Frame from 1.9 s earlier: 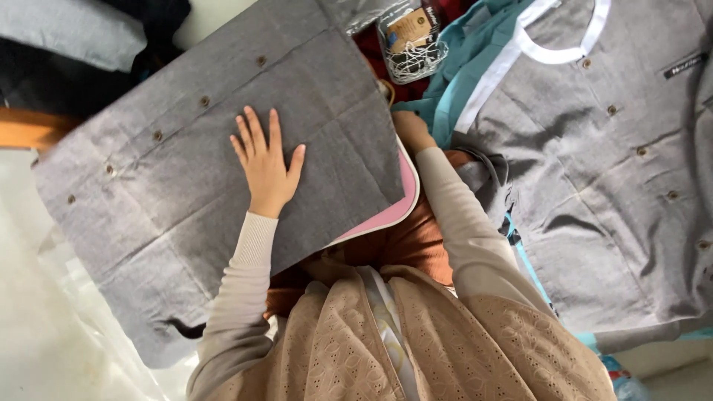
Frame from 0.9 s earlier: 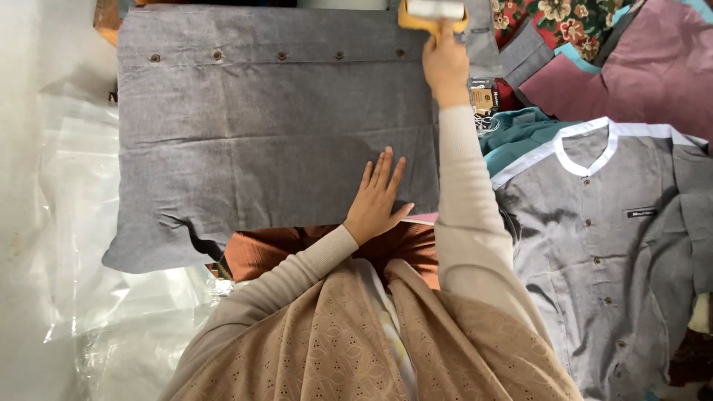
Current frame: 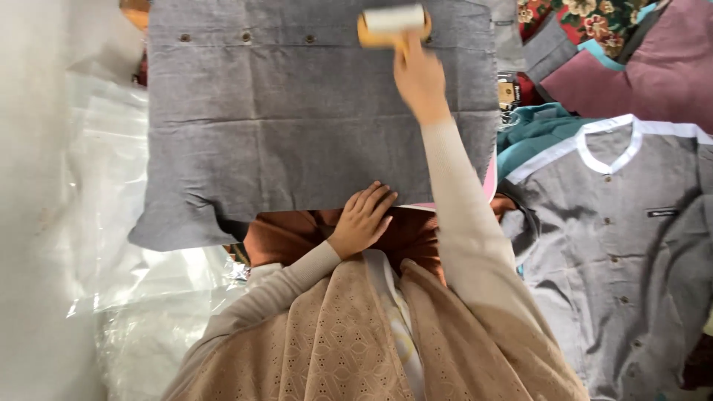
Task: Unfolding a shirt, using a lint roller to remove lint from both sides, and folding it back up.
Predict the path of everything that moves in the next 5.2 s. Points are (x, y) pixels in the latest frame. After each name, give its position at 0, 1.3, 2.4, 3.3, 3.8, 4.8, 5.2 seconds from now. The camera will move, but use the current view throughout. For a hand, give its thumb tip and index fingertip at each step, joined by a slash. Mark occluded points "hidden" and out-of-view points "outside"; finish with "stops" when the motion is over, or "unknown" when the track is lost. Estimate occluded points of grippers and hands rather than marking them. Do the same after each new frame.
yellow lint roller: (397, 31) (369, 37) (341, 78) (211, 114) (464, 204) (482, 134) (479, 68)
left hand: (393, 217)/(397, 194) (394, 220)/(395, 194) (391, 238)/(382, 207) (358, 244)/(337, 219) (341, 219)/(328, 199) (352, 171)/(333, 134) (375, 170)/(363, 132)
right hand: (399, 50)/(404, 35) (371, 59)/(374, 35) (352, 105)/(346, 80) (238, 130)/(216, 113) (490, 224)/(481, 206) (506, 152)/(504, 143) (466, 95)/(496, 89)

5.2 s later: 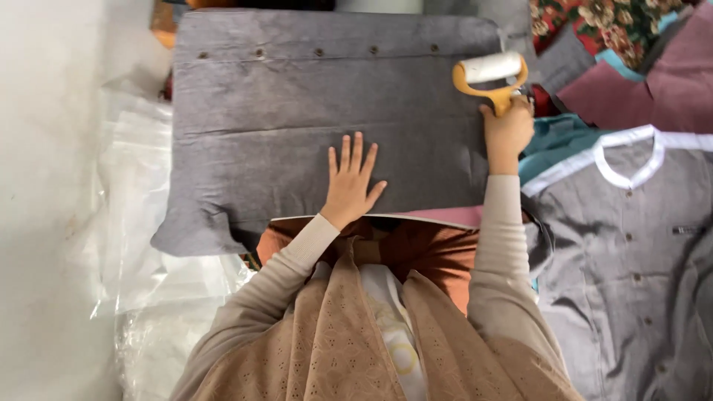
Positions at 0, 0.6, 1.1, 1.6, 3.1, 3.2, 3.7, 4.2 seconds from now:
gray button-up shirt with white collar: (323, 111) (342, 121) (340, 125) (340, 124) (325, 125) (328, 126) (342, 123) (349, 124)
yellow lint roller: (494, 79) (579, 97) (517, 126) (299, 75) (415, 151) (459, 166) (231, 159) (422, 184)
left hand: (387, 179)/(376, 142) (426, 198)/(425, 163) (234, 175)/(198, 155) (208, 183)/(188, 179) (196, 195)/(185, 193) (197, 195)/(186, 192) (187, 204)/(168, 199) (187, 206)/(170, 203)
right hand: (480, 106)/(510, 100) (567, 120)/(580, 126) (528, 148)/(532, 145) (311, 69)/(334, 97) (426, 148)/(462, 165) (471, 161)/(508, 183) (239, 157)/(274, 171) (437, 186)/(466, 202)

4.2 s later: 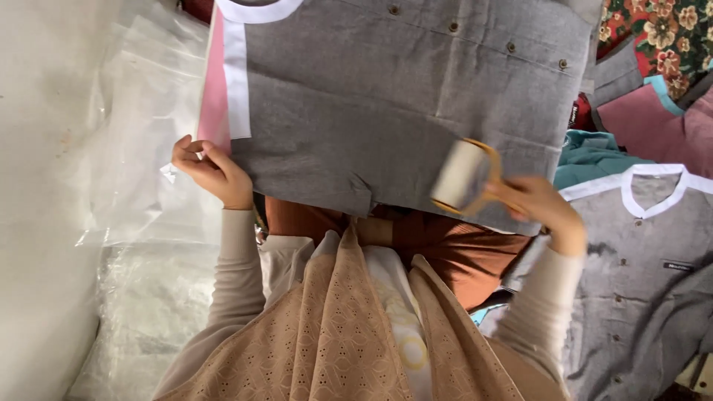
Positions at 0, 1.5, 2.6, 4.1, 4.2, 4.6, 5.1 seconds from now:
gray button-up shirt with white collar: (401, 95) (394, 96) (396, 87) (385, 100) (388, 91) stops
yellow lint roller: (470, 179) (431, 60) (400, 160) (399, 70) (454, 120) (526, 195) (462, 80)
left hand: (205, 148)/(187, 141) (207, 147)/(202, 141) (202, 144)/(188, 138) (194, 149)/(176, 142) (193, 150)/(179, 143) stops
right hand: (486, 185)/(512, 209) (440, 61)/(464, 86) (416, 162)/(444, 170) (409, 74)/(432, 117) (468, 126)/(491, 169) (539, 203)/(542, 241) (467, 93)/(459, 130)

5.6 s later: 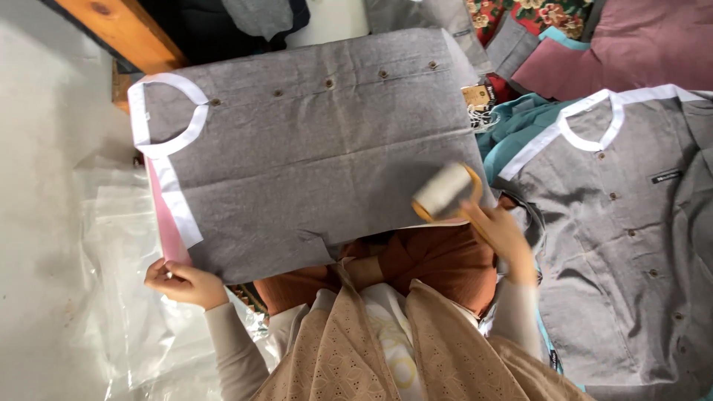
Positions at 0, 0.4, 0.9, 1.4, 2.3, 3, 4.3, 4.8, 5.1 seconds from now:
gray button-up shirt with white collar: (306, 150) (308, 146) (307, 145) (307, 151) (310, 171) (310, 167) (295, 174) (300, 169) (303, 169)
yellow lint roller: (450, 196) (349, 98) (504, 214) (385, 171) (315, 121) (412, 88) (462, 145) (400, 129) (498, 132)
left hand: (165, 268)/(159, 264) (168, 262)/(164, 260) (168, 264)/(164, 261) (309, 194)/(287, 165) (311, 211)/(281, 182) (309, 213)/(280, 183) (218, 260)/(190, 236) (252, 219)/(201, 219) (254, 219)/(214, 223)
right hand: (463, 206)/(474, 240) (353, 101)/(372, 135) (529, 215)/(521, 235) (397, 192)/(410, 171) (322, 112)/(357, 130) (421, 79)/(446, 95) (473, 140)/(513, 151) (410, 123)/(440, 139) (512, 128)/(546, 148)

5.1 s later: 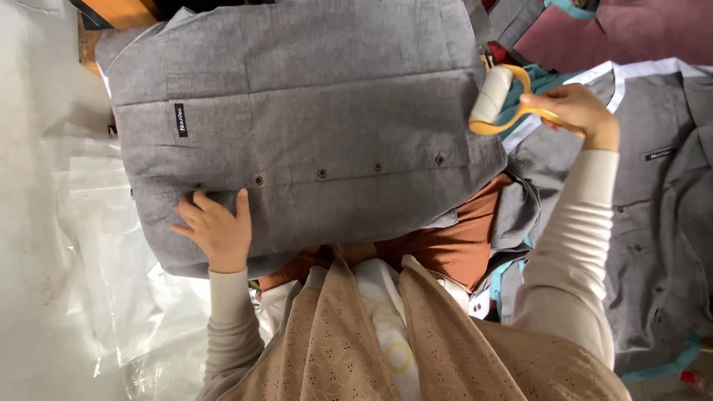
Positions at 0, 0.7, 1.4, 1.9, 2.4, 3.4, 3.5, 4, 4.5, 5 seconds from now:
gray button-up shirt with white collar: (295, 139) (287, 137) (287, 138) (288, 143) (300, 153) (307, 151) (301, 148) (298, 151) stops
yellow lint roller: (502, 101) (377, 43) (253, 55) (393, 46) (125, 110) (258, 44) (268, 50) (496, 116) (197, 117) (454, 108)
left hand: (245, 192)/(202, 197) (318, 179)/(296, 149) (330, 181)/(305, 147) (368, 179)/(345, 144) (342, 181)/(368, 158) (388, 192)/(369, 157) (386, 192)/(367, 158) stops
right hand: (517, 97)/(551, 120) (391, 36)/(410, 45) (276, 48)/(313, 60) (410, 35)/(451, 51) (166, 94)/(207, 101) (279, 36)/(306, 52) (291, 44)/(322, 58) (506, 109)/(550, 123) (212, 110)/(256, 110) (464, 103)/(494, 116)

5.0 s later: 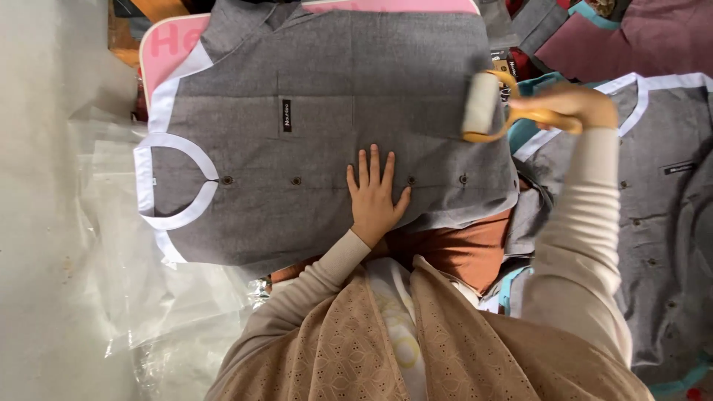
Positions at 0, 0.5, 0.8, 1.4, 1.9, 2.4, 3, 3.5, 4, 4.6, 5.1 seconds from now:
gray button-up shirt with white collar: (329, 145) (324, 143) (325, 146) (327, 143) (326, 122) (324, 126) (321, 116) (322, 122) (321, 122) (325, 113) (345, 105)
yellow lint roller: (492, 107) (282, 80) (351, 87) (614, 185) (624, 196) stops
left hand: (410, 187)/(391, 153) (410, 191)/(392, 154) (408, 187)/(390, 154) (407, 187)/(389, 153) (379, 136)/(359, 103) (348, 131)/(337, 96) (348, 110)/(341, 83) (367, 220)/(357, 209) (367, 189)/(337, 200) (304, 113)/(265, 130) (299, 99)/(283, 72)
right hand: (499, 103)/(528, 118) (291, 77)/(336, 90) (361, 81)/(400, 99) (593, 182)/(603, 195) (416, 140)/(433, 101) (373, 130)/(386, 93) (387, 238)/(380, 212) (375, 231)/(378, 215) (372, 206)/(365, 186) (474, 225)/(491, 215) (461, 113)/(478, 78)

